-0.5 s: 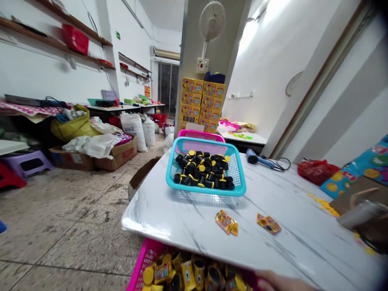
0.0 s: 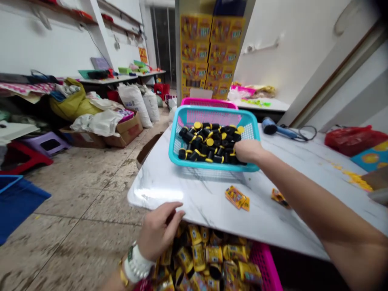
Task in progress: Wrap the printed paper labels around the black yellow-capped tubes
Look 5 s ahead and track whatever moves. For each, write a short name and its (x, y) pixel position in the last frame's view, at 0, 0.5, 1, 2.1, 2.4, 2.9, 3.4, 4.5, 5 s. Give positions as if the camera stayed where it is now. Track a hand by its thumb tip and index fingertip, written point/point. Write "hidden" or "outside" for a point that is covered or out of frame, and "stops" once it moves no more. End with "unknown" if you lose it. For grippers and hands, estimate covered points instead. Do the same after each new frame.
black tube with yellow cap: hidden (228, 186) (211, 203) (206, 194) (206, 194) (206, 194) (206, 194) (206, 219) (207, 227)
yellow printed label sleeve: hidden hidden hidden (206, 228) (204, 231) (202, 230) (199, 233) (189, 224) (198, 227)
left hand: (180, 213)/(183, 208) (202, 184)/(203, 177) (210, 206)/(212, 189) (204, 226)/(206, 235) (192, 231)/(195, 240) (192, 233)/(195, 233) (190, 237)/(191, 235) (185, 224)/(188, 226) (185, 223)/(188, 219)
right hand: (233, 144)/(235, 143) (238, 188)/(227, 181) (216, 208)/(211, 194) (211, 226)/(211, 220) (209, 225)/(214, 243) (208, 232)/(209, 246) (206, 236)/(204, 244) (209, 223)/(207, 212) (208, 239)/(207, 223)

